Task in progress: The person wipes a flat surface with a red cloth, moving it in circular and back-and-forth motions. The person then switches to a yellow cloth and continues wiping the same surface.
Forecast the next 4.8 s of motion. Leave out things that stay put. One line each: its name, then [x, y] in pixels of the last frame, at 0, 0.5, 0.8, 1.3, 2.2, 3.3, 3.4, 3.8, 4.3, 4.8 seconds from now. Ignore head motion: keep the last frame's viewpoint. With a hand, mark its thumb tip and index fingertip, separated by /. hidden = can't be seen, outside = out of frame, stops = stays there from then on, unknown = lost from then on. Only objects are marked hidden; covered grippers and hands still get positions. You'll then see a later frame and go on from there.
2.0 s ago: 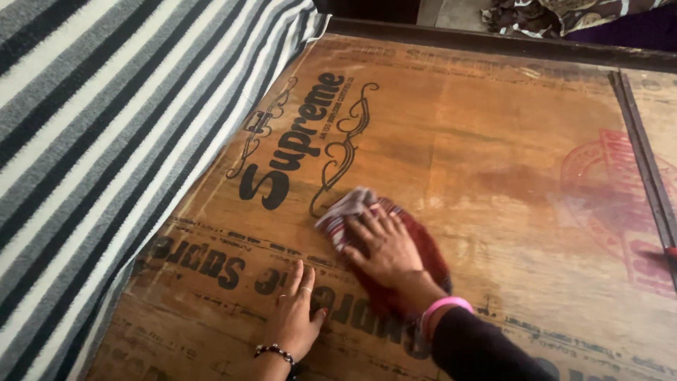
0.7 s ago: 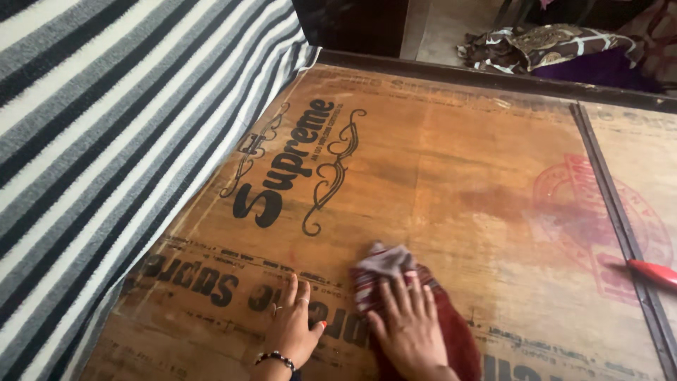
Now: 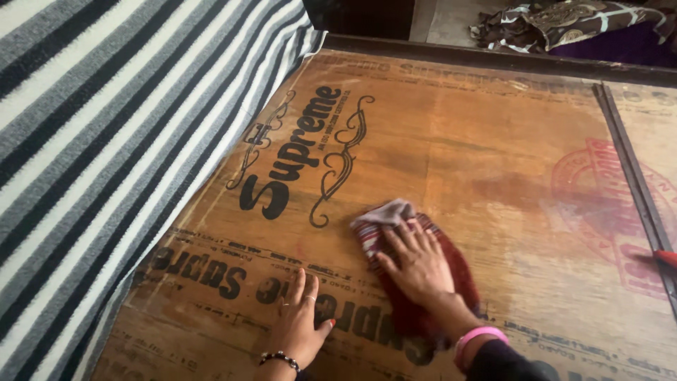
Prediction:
red cloth with grey striped border: [417, 269] [473, 275] [472, 308] [403, 324] [494, 250] [538, 292] [513, 290] [432, 304] [399, 329] [396, 330]
left hand: [332, 321]/[312, 271] [334, 321]/[312, 273] [334, 323]/[312, 277] [325, 315]/[314, 276] [320, 315]/[313, 274] [324, 310]/[314, 274] [324, 310]/[314, 273] [325, 310]/[316, 275] [330, 302]/[326, 269] [337, 310]/[335, 277]
right hand: [379, 256]/[389, 224] [435, 262]/[451, 231] [430, 305]/[446, 266] [352, 342]/[363, 292] [457, 233]/[472, 206] [502, 256]/[530, 240] [477, 259]/[503, 238] [387, 287]/[405, 254] [359, 325]/[367, 289] [363, 300]/[362, 271]

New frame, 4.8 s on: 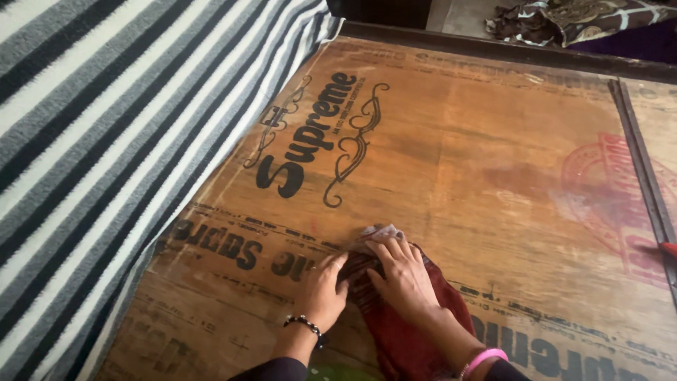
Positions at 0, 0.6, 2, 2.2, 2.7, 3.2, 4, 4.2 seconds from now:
red cloth with grey striped border: [402, 301] [407, 303] [460, 249] [389, 256] [365, 278] [374, 276] [353, 281] [341, 282]
left hand: [346, 282]/[345, 252] [360, 285]/[360, 262] [356, 247]/[373, 253] [313, 245]/[319, 236] [332, 273]/[332, 256] [324, 261]/[325, 256] [277, 240]/[276, 232] [256, 255]/[263, 238]
right hand: [372, 271]/[372, 245] [375, 272]/[376, 264] [576, 133]/[594, 111] [429, 165]/[433, 147] [412, 245]/[402, 224] [434, 237]/[428, 229] [408, 290]/[406, 284] [380, 337]/[374, 325]

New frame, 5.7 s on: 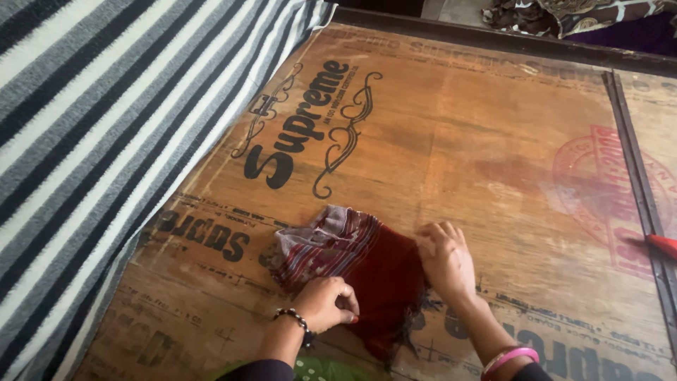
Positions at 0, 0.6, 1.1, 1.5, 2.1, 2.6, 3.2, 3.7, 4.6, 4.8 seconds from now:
red cloth with grey striped border: [354, 273] [360, 260] [392, 219] [489, 219] [441, 273] [370, 271] [461, 199] [570, 212] [617, 333] [554, 324]
left hand: [355, 321]/[353, 313] [301, 246]/[296, 238] [301, 249]/[294, 238] [309, 254]/[299, 239] [323, 259]/[313, 241] [315, 263]/[306, 240] [315, 263]/[296, 232] [319, 271]/[302, 242] [440, 278]/[425, 246] [438, 294]/[432, 264]
right hand: [419, 241]/[420, 233] [309, 284]/[303, 245] [351, 220]/[355, 191] [450, 218]/[462, 188] [405, 288]/[406, 251] [335, 304]/[324, 273] [432, 199]/[436, 174] [541, 206]/[552, 181] [571, 311]/[607, 291] [506, 313]/[535, 285]

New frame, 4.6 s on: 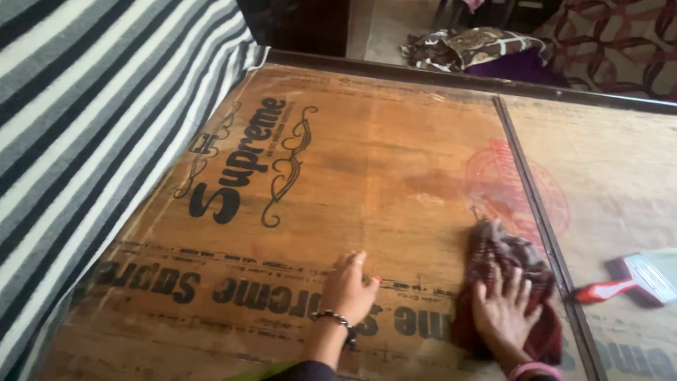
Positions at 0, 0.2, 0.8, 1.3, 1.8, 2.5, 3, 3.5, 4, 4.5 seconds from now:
red cloth with grey striped border: [510, 294] [466, 297] [392, 299] [443, 269] [518, 293] [475, 325] [399, 302] [488, 288] [517, 302] [466, 308]
left hand: [375, 277]/[359, 252] [376, 293]/[368, 268] [344, 303]/[341, 274] [336, 301]/[336, 274] [337, 299]/[336, 274] [338, 301]/[338, 277] [335, 296]/[336, 274] [331, 296]/[333, 274] [334, 293]/[335, 273] [335, 286]/[337, 269]
right hand: [478, 285]/[498, 264] [432, 297]/[449, 269] [360, 307]/[368, 271] [423, 272]/[426, 241] [505, 299]/[507, 266] [438, 326]/[454, 293] [366, 323]/[367, 283] [479, 304]/[469, 269] [507, 324]/[503, 284] [432, 323]/[439, 285]

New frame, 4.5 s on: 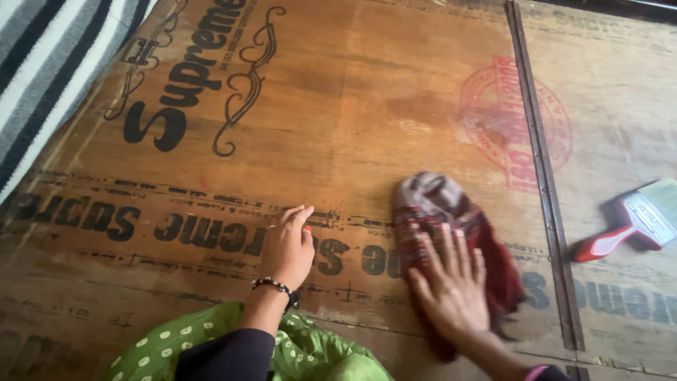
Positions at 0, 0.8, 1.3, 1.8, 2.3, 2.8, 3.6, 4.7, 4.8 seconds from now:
red cloth with grey striped border: [455, 259] [343, 236] [478, 225] [510, 257] [468, 254] [392, 248] [314, 235] [479, 223] [462, 223]
left hand: [305, 228]/[309, 208] [289, 232]/[274, 203] [295, 238]/[285, 212] [300, 239]/[291, 213] [301, 240]/[292, 213] [299, 236]/[290, 213] [275, 226]/[248, 203] [307, 235]/[286, 209] [307, 235]/[284, 208]
right hand: [414, 273]/[427, 233] [312, 255]/[313, 216] [456, 235]/[469, 203] [495, 292]/[497, 243] [440, 299]/[438, 245] [348, 296]/[355, 241] [280, 285]/[275, 236] [447, 229]/[469, 207] [428, 229]/[448, 204]

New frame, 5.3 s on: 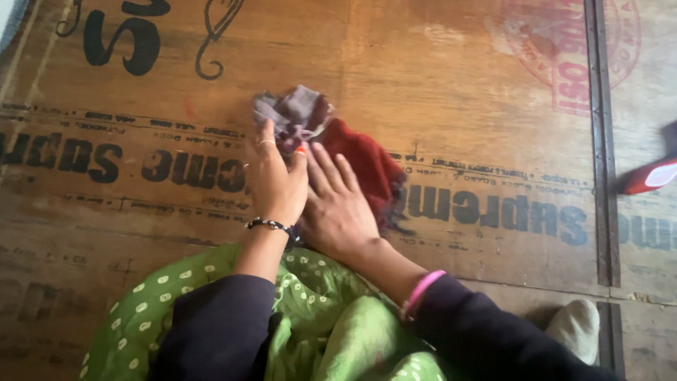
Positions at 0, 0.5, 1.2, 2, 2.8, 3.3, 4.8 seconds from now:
red cloth with grey striped border: [332, 165] [319, 126] [467, 139] [308, 187] [385, 105] [435, 127] [85, 166]
left hand: [299, 149]/[265, 119] [287, 157]/[248, 124] [291, 158]/[265, 129] [276, 153]/[236, 122] [274, 150]/[235, 119] [270, 141]/[231, 113] [116, 173]/[100, 161]
right hand: [294, 211]/[295, 161] [298, 143]/[296, 104] [437, 153]/[455, 118] [287, 235]/[272, 207] [354, 119]/[372, 79] [392, 149]/[411, 108] [127, 188]/[86, 180]

